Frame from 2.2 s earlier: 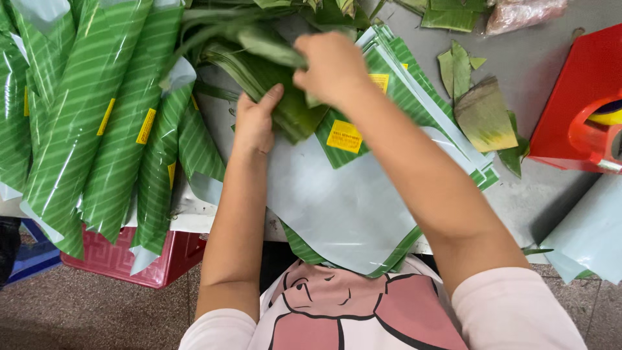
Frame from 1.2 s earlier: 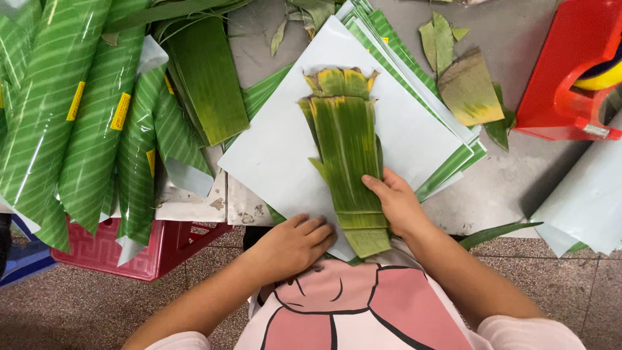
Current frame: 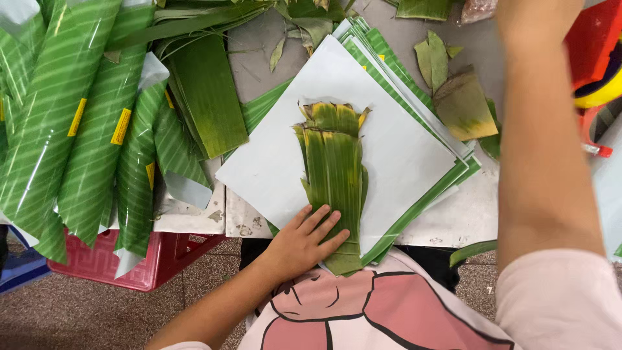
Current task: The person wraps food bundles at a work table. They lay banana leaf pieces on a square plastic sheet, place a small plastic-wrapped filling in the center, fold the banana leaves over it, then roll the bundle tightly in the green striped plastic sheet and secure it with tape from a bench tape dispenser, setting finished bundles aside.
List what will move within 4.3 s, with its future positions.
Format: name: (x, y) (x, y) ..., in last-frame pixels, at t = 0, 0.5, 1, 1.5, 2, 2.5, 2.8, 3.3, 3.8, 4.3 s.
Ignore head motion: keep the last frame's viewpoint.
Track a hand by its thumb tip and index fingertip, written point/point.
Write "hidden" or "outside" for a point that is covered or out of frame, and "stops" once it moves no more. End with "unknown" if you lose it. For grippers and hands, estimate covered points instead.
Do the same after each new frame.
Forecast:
yellow-tipped banana leaf pieces: (332, 180) (334, 179) (339, 158) (339, 142) (341, 131) (341, 123) (356, 120) hidden hidden hidden
green striped plastic sheet: (332, 151) (332, 151) (339, 144) (339, 137) (341, 144) (340, 150) (343, 149) (342, 118) (400, 251) (353, 150)
plastic-wrapped pink filling: (480, 10) (418, 88) (336, 192) hidden hidden hidden hidden hidden hidden hidden
left hand: (323, 248)/(345, 231) (324, 247)/(345, 232) (323, 226)/(331, 208) (331, 193)/(329, 178) (334, 176)/(333, 159) (337, 159)/(338, 143) (336, 162)/(340, 131) (330, 138)/(337, 94) (350, 209)/(363, 193) (351, 218)/(352, 170)

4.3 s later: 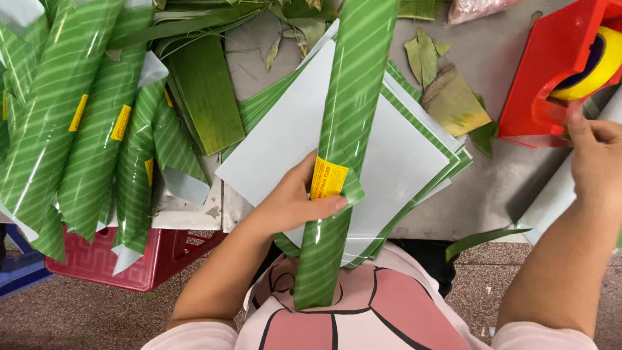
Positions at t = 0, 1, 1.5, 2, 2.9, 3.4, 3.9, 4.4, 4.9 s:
green striped plastic sheet: (345, 141) (366, 157) (342, 173) (3, 130) hidden hidden hidden hidden hidden
green banana leaf pieces: (207, 92) (207, 92) (207, 92) (207, 92) (213, 93) (198, 64) (186, 66) (191, 73) (356, 151)
left hand: (343, 203)/(344, 158) (350, 207)/(346, 146) (319, 181)/(349, 177) (38, 81)/outside (208, 105)/(203, 89) (237, 108)/(202, 97) (197, 98)/(194, 101) (194, 132)/(182, 107) (326, 263)/(344, 244)
right hand: (581, 128)/(574, 132) (414, 213)/(412, 213) (343, 214)/(346, 210) (316, 194)/(322, 191) (317, 161)/(316, 154) (273, 174)/(271, 163) (318, 174)/(315, 170) (321, 165)/(312, 160) (356, 159)/(350, 155)

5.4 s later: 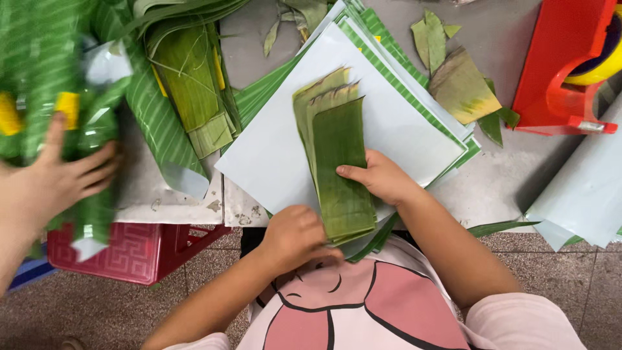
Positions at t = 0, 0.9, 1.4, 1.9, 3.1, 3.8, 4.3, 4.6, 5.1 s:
green banana leaf pieces: (337, 160) (338, 170) (338, 163) (337, 117) (331, 109) hidden hidden hidden hidden
green striped plastic sheet: (330, 141) (335, 146) (333, 145) (335, 140) (335, 135) (344, 127) (344, 114) (358, 117) (370, 124)
plastic-wrapped pink filling: hidden outside (333, 192) hidden hidden hidden hidden hidden hidden
left hand: (336, 252)/(330, 234) (324, 241)/(345, 222) (328, 246)/(344, 232) (336, 155)/(325, 136) (323, 134)/(318, 110) (327, 128)/(337, 101) (341, 182)/(344, 135) (347, 186)/(355, 145) (354, 184)/(359, 151)
right hand: (341, 169)/(334, 164) (490, 13)/outside (349, 214)/(342, 188) (348, 205)/(346, 170) (340, 157)/(341, 127) (343, 141)/(365, 133) outside/(609, 95) (604, 104)/(596, 122) (564, 162)/(568, 174)

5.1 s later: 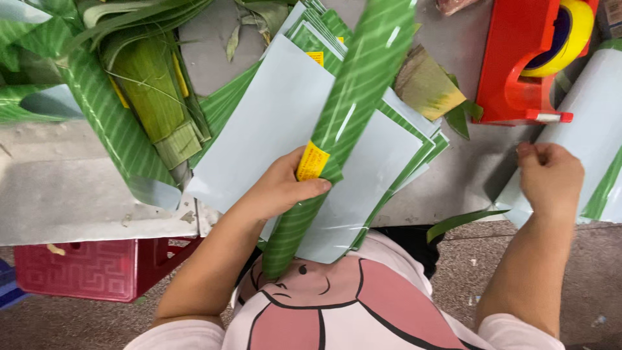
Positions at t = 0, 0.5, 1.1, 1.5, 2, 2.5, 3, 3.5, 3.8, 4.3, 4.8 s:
green striped plastic sheet: (338, 126) (353, 145) (8, 91) (29, 129) stops
ragged banana leaf pieces: (157, 97) (157, 97) (157, 97) (157, 63) (151, 62) (133, 182) (202, 150) (284, 143) (286, 164) (290, 140) (332, 115)
green striped plastic sheet: (292, 136) (292, 136) (292, 136) (292, 143) (286, 130) (277, 138) (277, 138) (277, 138) (277, 138) (277, 138) (276, 123)
long banana leaf strips: (141, 17) (141, 17) (141, 17) (141, 17) (141, 17) (149, 26) (139, 18) (128, 9) hidden hidden hidden
left hand: (325, 186)/(330, 153) (335, 201)/(331, 145) (88, 116)/outside (190, 104)/(147, 62) (143, 78)/(125, 51) (150, 190)/(149, 174) (199, 156)/(215, 147) (261, 135)/(271, 121) (267, 140)/(275, 130) (290, 149)/(296, 138) (297, 242)/(306, 196)
right hand: (522, 151)/(526, 162) (349, 191)/(360, 191) (309, 192)/(316, 189) (302, 209)/(294, 169) (296, 171)/(293, 141) (186, 35)/(164, 6) unknown

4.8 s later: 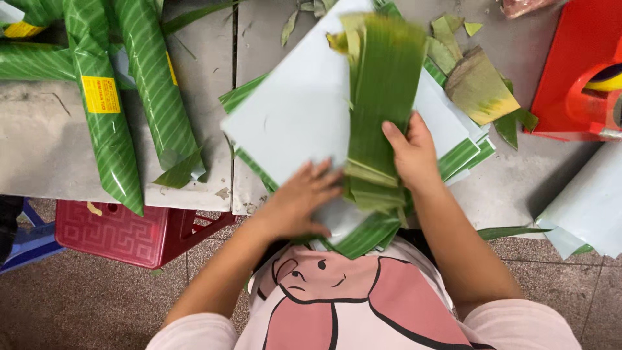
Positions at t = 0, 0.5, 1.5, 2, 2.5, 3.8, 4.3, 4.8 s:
ragged banana leaf pieces: (379, 112) (384, 103) (361, 120) (334, 147) (336, 151) (346, 113) (338, 112) (338, 102)
green striped plastic sheet: (330, 112) (326, 94) (329, 111) (341, 113) (341, 113) (344, 106) (343, 112) (344, 128)
plastic-wrapped pink filling: (530, 7) (530, 7) (530, 7) (530, 7) (509, 7) hidden hidden hidden
left hand: (326, 234)/(341, 190) (330, 216)/(334, 198) (331, 218)/(329, 204) (333, 207)/(351, 190) (329, 212)/(348, 194) (349, 145)/(334, 92) (345, 170)/(343, 151) (344, 166)/(337, 135)
right hand: (387, 120)/(388, 103) (394, 112)/(389, 100) (377, 134)/(373, 120) (362, 169)/(364, 141) (504, 26)/(520, 9) (359, 177)/(354, 144) (358, 180)/(362, 149) (358, 148)/(361, 121)

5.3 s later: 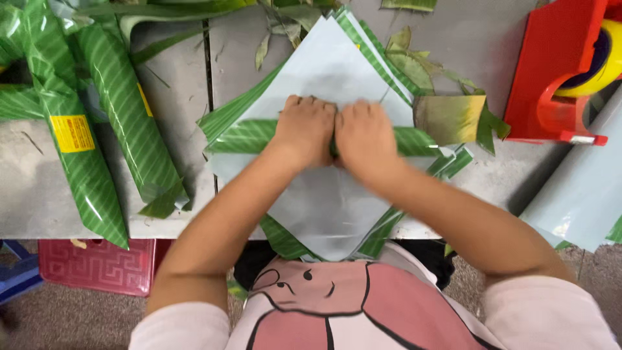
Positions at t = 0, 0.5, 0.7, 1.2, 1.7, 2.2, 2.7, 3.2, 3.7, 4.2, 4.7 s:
green striped plastic sheet: (330, 138) (331, 114) (336, 111) (365, 128) (337, 163) (344, 156) (360, 163) (215, 154) (107, 172) (107, 172) hidden
brown and yellow leaf scrap: (449, 119) (449, 119) (449, 119) (449, 119) (449, 119) (449, 119) (449, 119) (446, 117) (459, 115) (516, 10) outside
left hand: (329, 151)/(326, 118) (331, 103)/(331, 85) (323, 108)/(329, 95) (335, 207)/(328, 140) (335, 196)/(337, 155) (340, 200)/(336, 150) (353, 228)/(348, 152) (231, 167)/(195, 131) (302, 246)/(318, 235) (275, 164)/(277, 143) unknown
right hand: (343, 143)/(348, 117) (338, 132)/(348, 102) (345, 134)/(363, 117) (518, 106)/(495, 111) (596, 129)/(580, 142) (543, 176)/(553, 181) (363, 214)/(377, 211) (433, 132)/(462, 97) (466, 113)/(470, 78) (458, 19)/outside (217, 27)/(235, 16)

